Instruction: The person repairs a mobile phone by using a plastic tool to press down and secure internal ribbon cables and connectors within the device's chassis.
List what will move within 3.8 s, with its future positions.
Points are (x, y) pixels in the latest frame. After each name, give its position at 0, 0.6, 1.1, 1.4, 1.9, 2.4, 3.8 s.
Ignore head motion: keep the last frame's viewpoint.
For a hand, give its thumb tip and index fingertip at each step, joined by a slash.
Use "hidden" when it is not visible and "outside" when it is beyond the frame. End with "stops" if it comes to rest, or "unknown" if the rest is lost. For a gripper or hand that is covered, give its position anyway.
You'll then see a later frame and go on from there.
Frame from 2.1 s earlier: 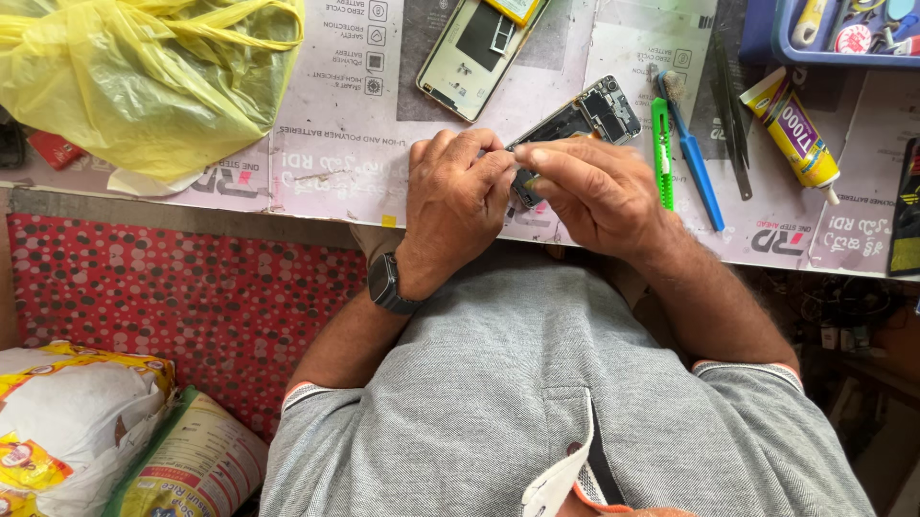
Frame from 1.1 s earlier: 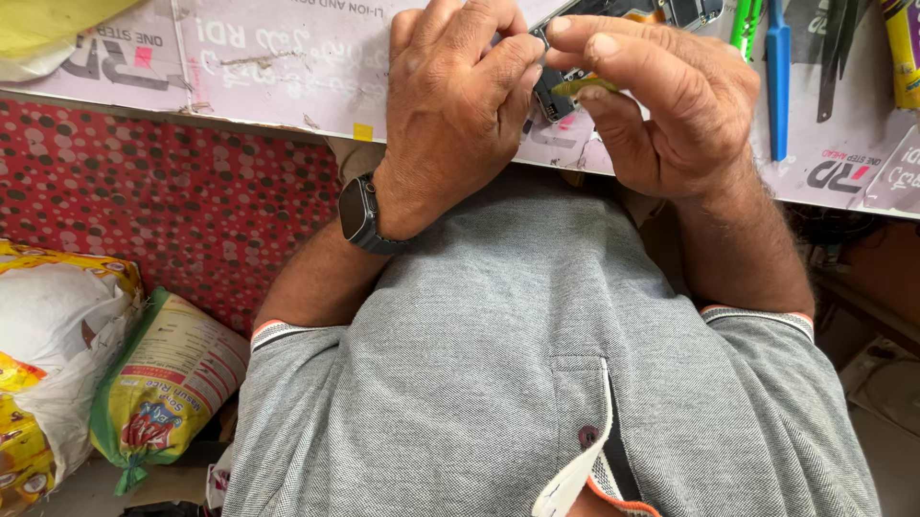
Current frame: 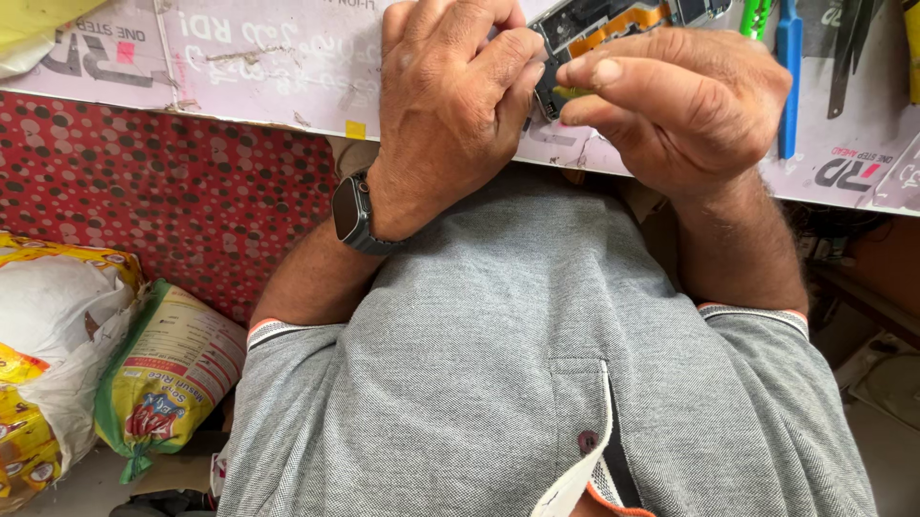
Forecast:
opened phone chassis with orange ribbon cables: (621, 29) (605, 33) (618, 29) (617, 35) (615, 28) (592, 33) (583, 58)
lime green precision screwdriver: (572, 92) (626, 58) (571, 96) (569, 96) (565, 96) (604, 72) (618, 42)
right hand: (562, 117)/(610, 66) (594, 73)/(636, 14) (573, 114)/(603, 67) (576, 113)/(597, 79) (568, 113)/(589, 66) (570, 103)/(616, 30) (578, 72)/(630, 9)

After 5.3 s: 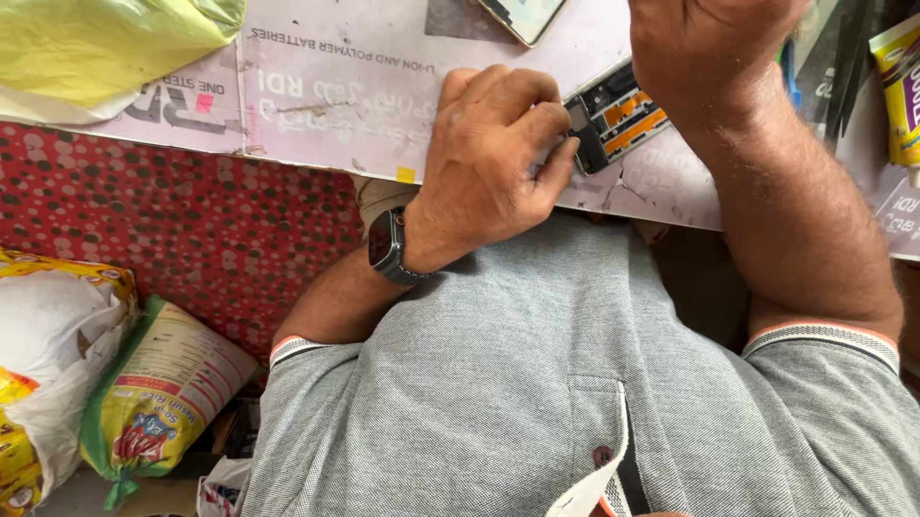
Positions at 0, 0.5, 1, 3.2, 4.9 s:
left hand: (573, 142)/(560, 132) (575, 138)/(565, 129) (552, 102)/(546, 75) (565, 115)/(562, 106) (566, 120)/(558, 125)

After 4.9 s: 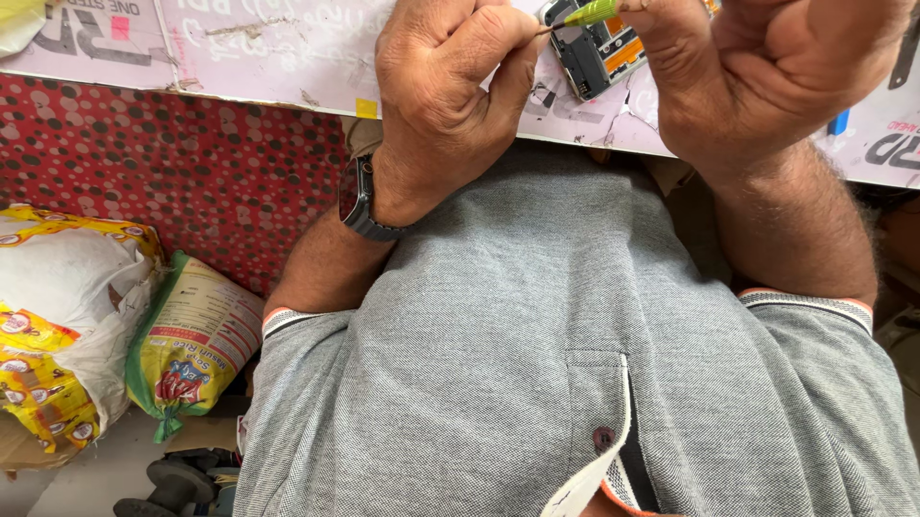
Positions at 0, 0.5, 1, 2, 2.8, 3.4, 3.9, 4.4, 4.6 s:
opened phone chassis with orange ribbon cables: (607, 43) (607, 43) (602, 44) (582, 49) (616, 54) (616, 49) (618, 50) (619, 55) (639, 44)
lime green precision screwdriver: hidden hidden (685, 106) (640, 85) (755, 63) (762, 108) (753, 105) (749, 103) (748, 97)
left hand: (543, 28)/(531, 35) (545, 36)/(535, 21) (534, 39)/(537, 9) (518, 50)/(548, 14) (555, 144)/(548, 22) (563, 138)/(502, 70) (561, 146)/(507, 82) (560, 140)/(511, 62) (550, 130)/(532, 29)

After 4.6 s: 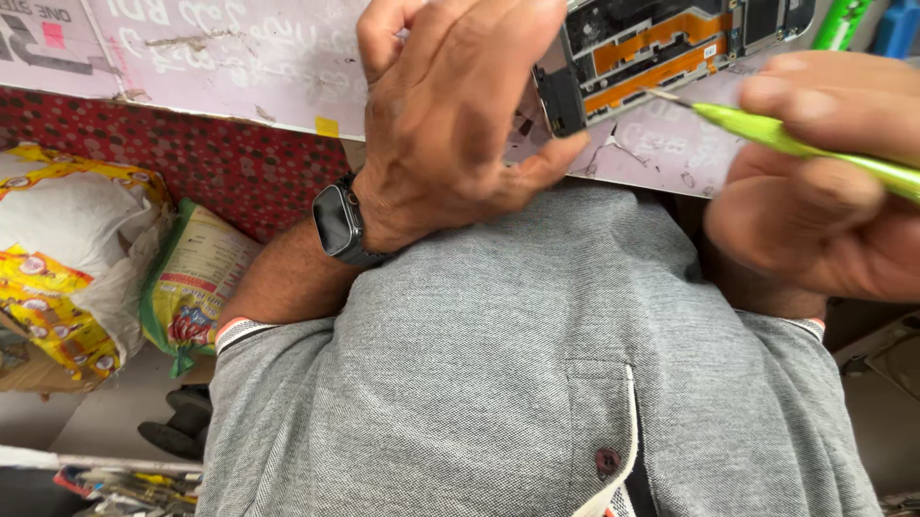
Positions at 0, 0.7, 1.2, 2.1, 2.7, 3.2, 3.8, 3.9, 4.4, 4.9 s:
opened phone chassis with orange ribbon cables: (668, 43) (607, 43) (578, 49) (579, 50) outside outside (601, 21) (592, 35) (597, 28) (586, 49)
lime green precision screwdriver: (798, 142) (670, 135) (637, 125) (621, 113) (549, 136) (559, 132) (601, 126) (607, 117) (585, 119) (595, 100)
left hand: (552, 133)/(532, 21) (579, 143)/(541, 6) (578, 137)/outside (580, 133)/outside (586, 137)/outside (604, 145)/outside (585, 114)/outside stops
right hand: (836, 171)/(808, 98) (642, 123)/(768, 109) (617, 116)/(716, 105) (590, 111)/(675, 90) (593, 117)/(578, 97) (547, 153)/(578, 99) (554, 156)/(605, 98) (549, 161)/(604, 97) (569, 147)/(607, 102) (589, 125)/(620, 68)

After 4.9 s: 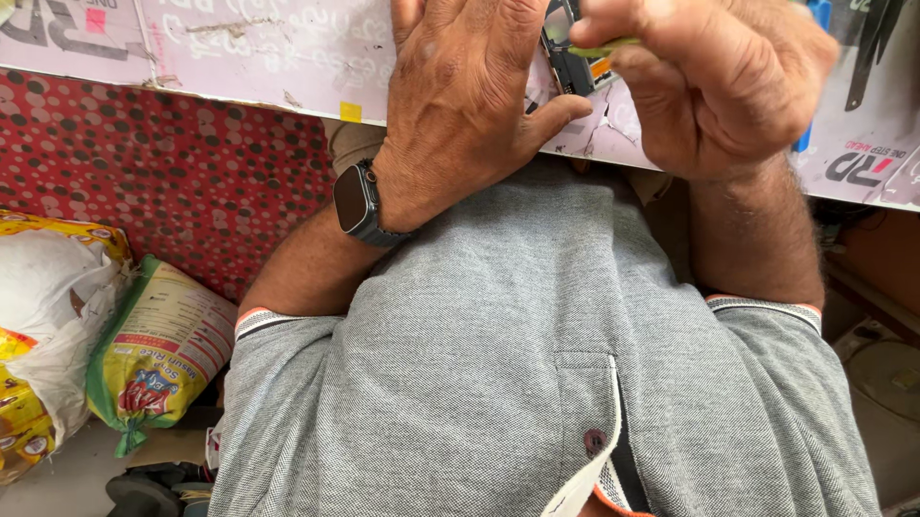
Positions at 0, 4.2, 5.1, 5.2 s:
lime green precision screwdriver: (607, 47) (640, 24) stops
left hand: (575, 106)/outside (572, 108)/(560, 11) unknown
right hand: (600, 74)/(628, 15) (601, 48)/outside (612, 50)/outside (612, 46)/outside

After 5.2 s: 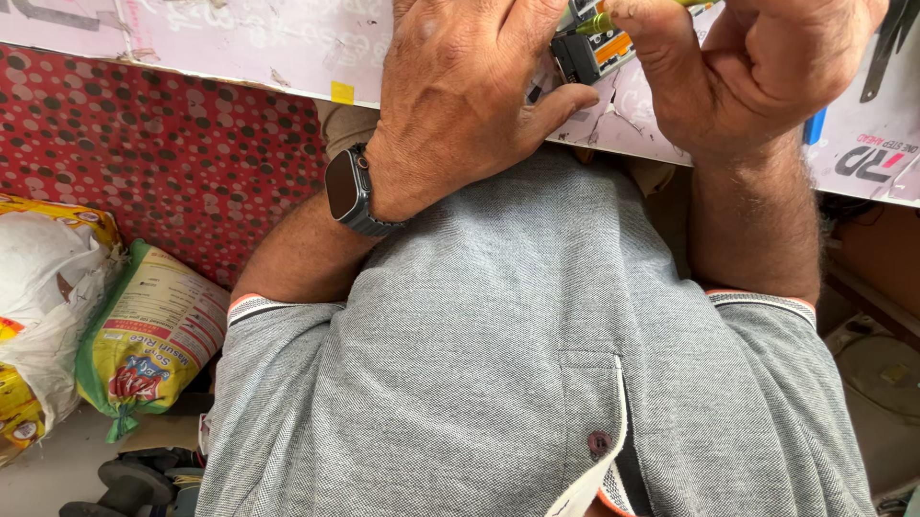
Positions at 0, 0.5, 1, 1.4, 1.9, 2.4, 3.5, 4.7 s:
opened phone chassis with orange ribbon cables: (595, 40) (591, 41) (585, 42) (585, 39) (580, 40) (580, 44) stops
lime green precision screwdriver: (654, 10) (669, 14) (662, 36) (672, 8) (665, 11) (658, 23) stops
left hand: (580, 99)/outside (580, 99)/outside (577, 101)/outside (578, 97)/outside (584, 90)/outside (582, 93)/outside (583, 93)/(565, 8) (576, 96)/(562, 8)
right hand: (622, 29)/outside (607, 54)/outside (594, 48)/(644, 3) (613, 18)/outside (606, 19)/outside (601, 46)/outside (597, 62)/outside (597, 47)/outside

